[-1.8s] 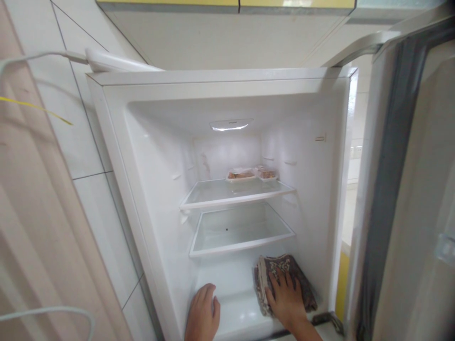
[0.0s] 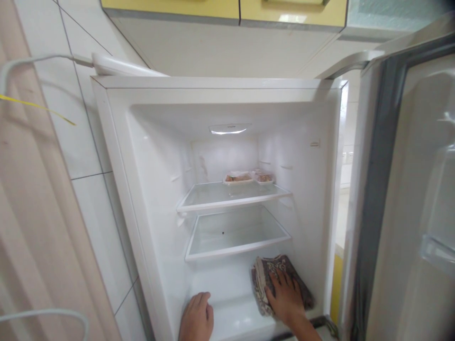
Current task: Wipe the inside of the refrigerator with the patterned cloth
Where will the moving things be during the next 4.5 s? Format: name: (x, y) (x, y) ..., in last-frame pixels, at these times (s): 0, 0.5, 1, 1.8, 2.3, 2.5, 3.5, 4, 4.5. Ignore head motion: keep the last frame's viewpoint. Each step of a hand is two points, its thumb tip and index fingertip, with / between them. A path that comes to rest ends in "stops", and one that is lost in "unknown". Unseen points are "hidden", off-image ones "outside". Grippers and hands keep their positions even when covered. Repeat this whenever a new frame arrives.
brown patterned cloth: (282, 281) (273, 272) (239, 276) (289, 297) (261, 303) (260, 300) hidden hidden (291, 256)
left hand: (204, 303)/(210, 295) (203, 307)/(211, 300) (207, 308)/(210, 291) (209, 305)/(212, 296) (208, 307)/(214, 307) stops
right hand: (269, 287)/(271, 273) (262, 279)/(264, 265) (228, 285)/(226, 270) (273, 300)/(277, 285) (255, 337)/(245, 311) (258, 320)/(246, 305) unknown

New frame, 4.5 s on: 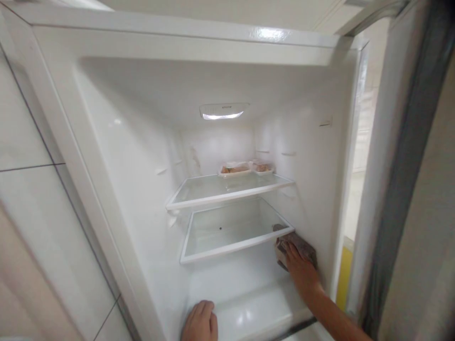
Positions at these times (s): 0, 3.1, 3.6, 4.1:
brown patterned cloth: (294, 249) (218, 230) (258, 219) (197, 258)
right hand: (296, 266)/(282, 252) (222, 229)/(221, 223) (254, 220)/(260, 215) (194, 254)/(191, 246)

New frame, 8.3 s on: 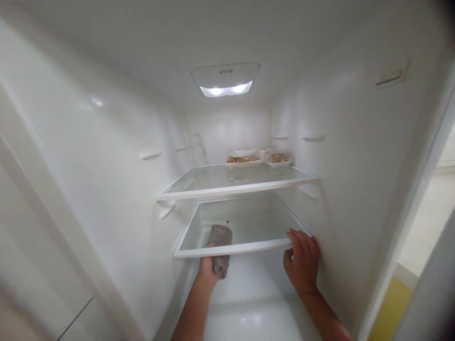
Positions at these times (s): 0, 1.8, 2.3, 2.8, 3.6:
brown patterned cloth: (220, 248) (207, 240) (258, 215) (239, 230) (205, 257)
left hand: (218, 244)/(226, 245) (184, 249)/(190, 232) (239, 211)/(248, 203) unknown

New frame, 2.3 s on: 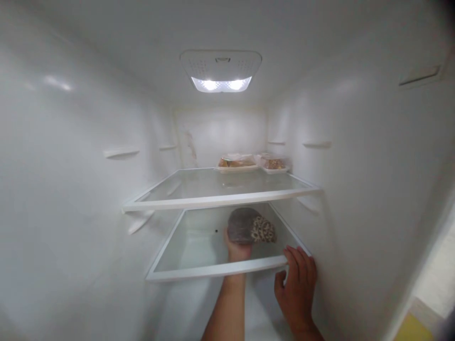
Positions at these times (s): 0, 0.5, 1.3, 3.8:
brown patterned cloth: (250, 227) (228, 245) (185, 279) (268, 243)
right hand: (286, 271)/(283, 251) (288, 270)/(284, 253) (289, 273)/(284, 254) (291, 279)/(285, 253)

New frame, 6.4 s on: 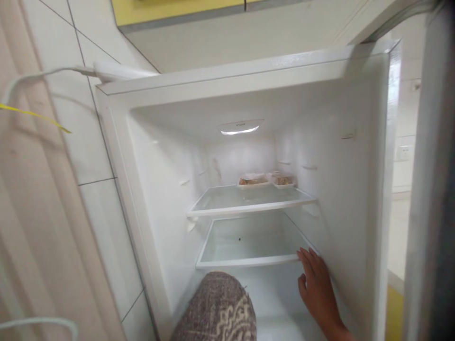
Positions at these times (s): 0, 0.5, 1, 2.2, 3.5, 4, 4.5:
brown patterned cloth: hidden (234, 253) (276, 249) hidden (230, 227) (291, 236) (286, 237)
right hand: (305, 274)/(297, 252) (306, 276)/(297, 250) (305, 275)/(305, 248) (310, 281)/(308, 253) (312, 281)/(306, 253) (310, 266)/(307, 247) (273, 241)/(273, 232)

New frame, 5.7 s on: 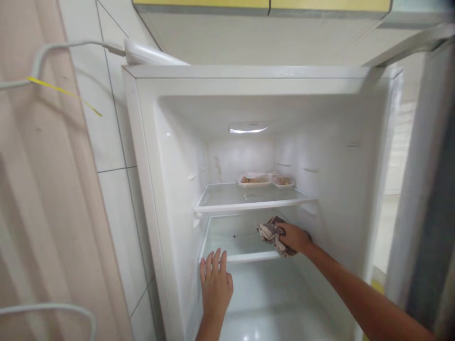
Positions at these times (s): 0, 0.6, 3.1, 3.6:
brown patterned cloth: (281, 236) (309, 224) hidden hidden
right hand: (283, 235)/(275, 226) (307, 236)/(294, 223) unknown

